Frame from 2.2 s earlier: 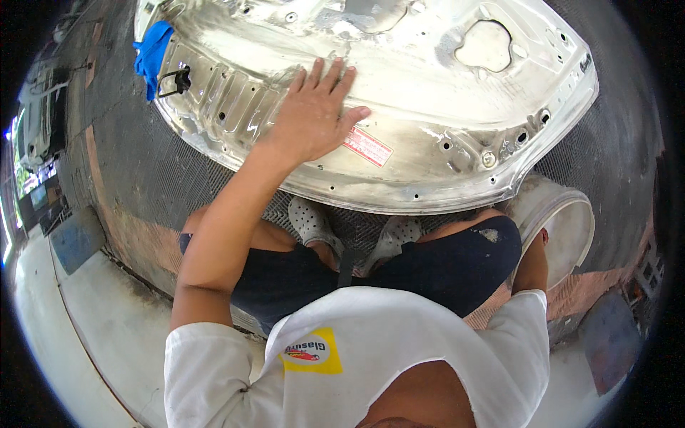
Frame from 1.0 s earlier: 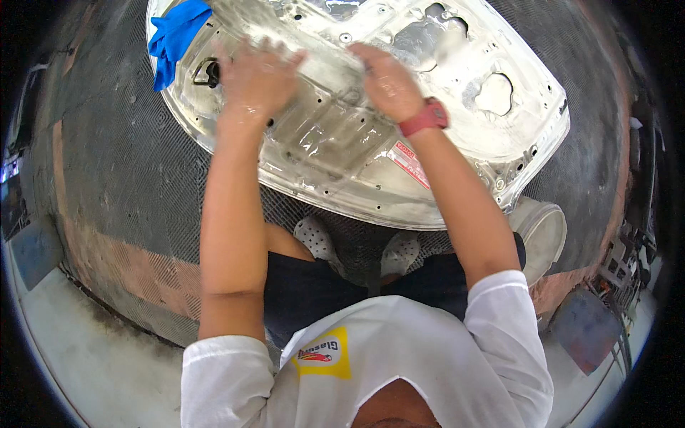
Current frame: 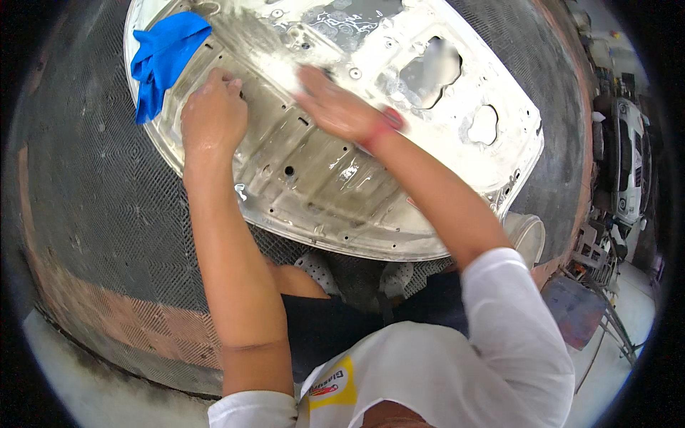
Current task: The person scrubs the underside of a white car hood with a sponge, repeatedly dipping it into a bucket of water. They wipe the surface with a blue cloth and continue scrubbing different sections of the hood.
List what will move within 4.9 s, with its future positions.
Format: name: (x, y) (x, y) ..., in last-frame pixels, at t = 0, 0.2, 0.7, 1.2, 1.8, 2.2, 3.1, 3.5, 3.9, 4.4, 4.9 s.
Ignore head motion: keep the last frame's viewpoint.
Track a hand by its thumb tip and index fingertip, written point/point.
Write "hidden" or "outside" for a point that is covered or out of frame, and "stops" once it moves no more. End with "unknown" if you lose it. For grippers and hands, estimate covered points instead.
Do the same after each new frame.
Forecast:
dark sanding sponge: (324, 75) (317, 64) (389, 104) hidden hidden hidden hidden hidden (321, 47) (294, 30) (331, 46)
left hand: (232, 81)/(224, 77) (233, 83)/(225, 78) (231, 85)/(226, 82) (246, 86)/(241, 83) (253, 89)/(251, 83) (249, 96)/(248, 91) (234, 85)/(232, 88) (232, 88)/(228, 93) (235, 85)/(233, 89) (236, 85)/(233, 91) (240, 84)/(236, 84)
right hand: (302, 96)/(307, 70) (305, 86)/(303, 65) (377, 118)/(374, 99) (380, 110)/(377, 88) (392, 87)/(396, 68) (385, 91)/(382, 75) (358, 71)/(362, 60) (306, 56)/(311, 46) (312, 59)/(313, 44) (284, 49)/(280, 35) (325, 61)/(319, 39)

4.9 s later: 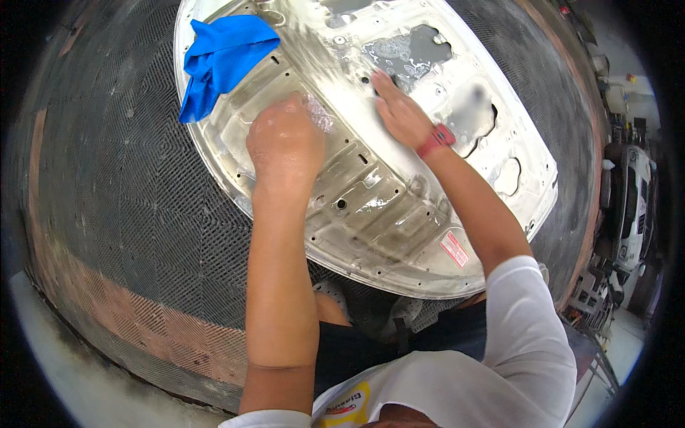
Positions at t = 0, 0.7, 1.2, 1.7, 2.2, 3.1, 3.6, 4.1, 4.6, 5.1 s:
dark sanding sponge: (385, 83) (357, 73) (358, 43) (368, 50) (377, 62) (447, 96) (427, 71) (431, 118) (443, 112) (455, 106)
left hand: (306, 107)/(298, 106) (299, 111)/(294, 111) (308, 107)/(304, 108) (309, 105)/(303, 108) (306, 105)/(301, 106) (292, 105)/(285, 104) (291, 104)/(283, 103) (285, 104)/(280, 102) (285, 102)/(277, 99) (283, 102)/(275, 100)
right hand: (378, 97)/(374, 74) (347, 87)/(342, 72) (348, 65)/(347, 48) (347, 67)/(345, 50) (345, 87)/(347, 71) (430, 102)/(432, 84) (423, 86)/(425, 83) (425, 132)/(430, 113) (460, 145)/(452, 133) (436, 117)/(444, 98)

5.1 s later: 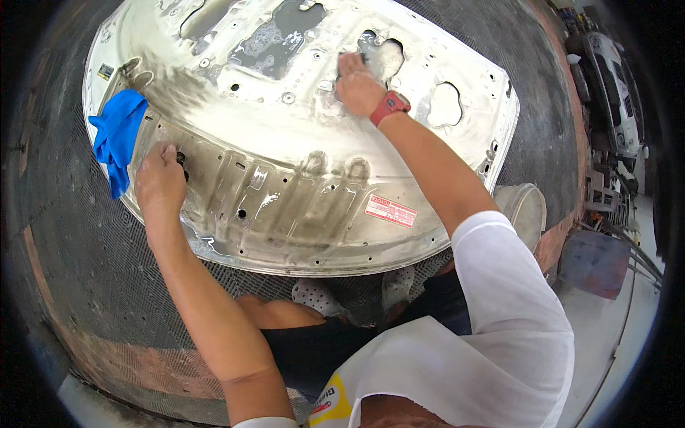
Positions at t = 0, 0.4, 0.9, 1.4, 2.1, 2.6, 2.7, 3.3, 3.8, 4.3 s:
dark sanding sponge: (358, 59) (380, 33) (387, 58) (383, 51) (376, 41) (371, 42) (373, 37) (358, 86) (373, 105) (390, 127)
right hand: (341, 79)/(344, 56) (352, 56)/(358, 38) (371, 72)/(374, 52) (381, 56)/(393, 40) (370, 56)/(371, 38) (372, 56)/(363, 42) (375, 55)/(366, 39) (369, 109)/(350, 97) (399, 98)/(384, 84) (382, 148)/(371, 129)

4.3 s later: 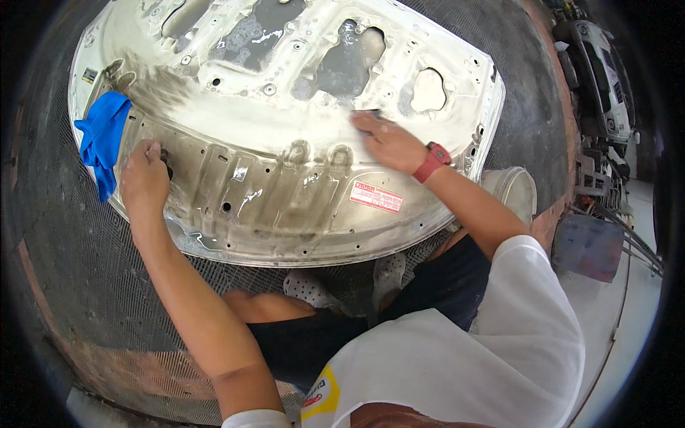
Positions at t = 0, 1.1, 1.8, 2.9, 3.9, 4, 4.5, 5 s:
dark sanding sponge: (370, 114) (413, 92) (542, 201) hidden (480, 87) (446, 101) (454, 93) (423, 90)
left hand: (153, 145)/(153, 145) (145, 149)/(145, 146) (231, 114)/(221, 95) (400, 142)/(371, 117) (304, 146)/(275, 125) (197, 152)/(166, 135) (178, 141)/(152, 127) (177, 142)/(155, 127)
right hand: (363, 135)/(352, 118) (399, 110)/(399, 94) (553, 197)/(548, 183) (456, 233)/(457, 231) (470, 96)/(464, 79) (443, 118)/(437, 97) (439, 107)/(440, 85) (416, 107)/(411, 84)

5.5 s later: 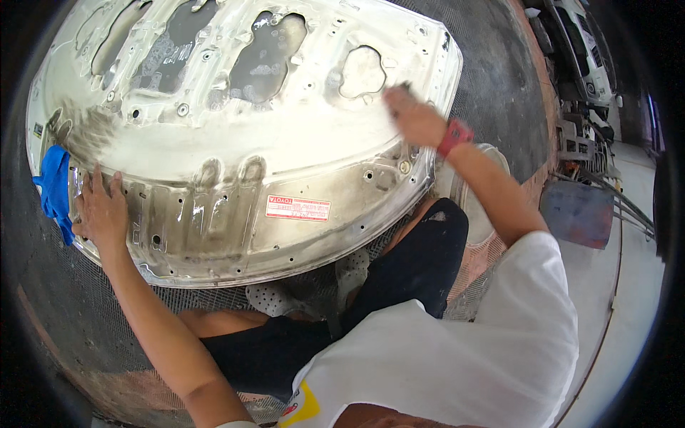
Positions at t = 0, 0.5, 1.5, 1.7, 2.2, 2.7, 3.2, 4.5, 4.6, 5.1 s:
dark sanding sponge: (400, 92) (423, 89) (395, 129) (388, 139) (495, 220) (498, 205) (478, 155) (419, 102) (416, 106) (345, 157)
dirty white plastic bucket: (476, 190) (476, 190) (476, 190) (476, 190) (465, 197) (477, 178) (493, 166) stops
left hand: (115, 177)/(96, 164) (117, 172)/(97, 160) (121, 169)/(100, 158) (175, 145)/(151, 119) (348, 273)/(356, 232) (353, 229)/(360, 182) (413, 155)/(393, 124) (319, 163)/(284, 144) (292, 168)/(255, 147) (308, 203)/(254, 145)
right hand: (395, 108)/(386, 87) (420, 111)/(409, 93) (365, 155)/(358, 133) (382, 168)/(383, 138) (497, 226)/(499, 207) (504, 212)/(502, 198) (479, 158)/(472, 151) (430, 114)/(411, 95) (426, 118)/(403, 100) (360, 170)/(339, 151)

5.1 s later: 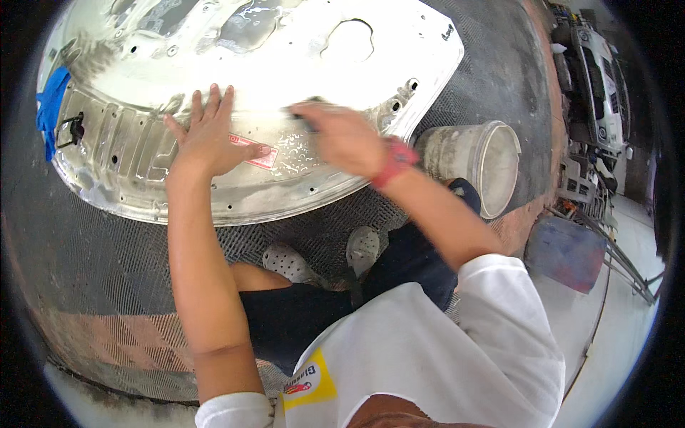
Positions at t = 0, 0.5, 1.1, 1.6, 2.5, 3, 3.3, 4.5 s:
dark sanding sponge: (311, 113) (421, 81) (406, 85) (419, 76) (425, 72) (431, 71) (434, 68) (413, 61)
right hand: (326, 129)/(308, 106) (414, 109)/(399, 82) (413, 107)/(407, 77) (425, 82)/(430, 78) (410, 75)/(420, 81) (416, 74)/(423, 69) (420, 73)/(425, 66) (408, 71)/(408, 62)

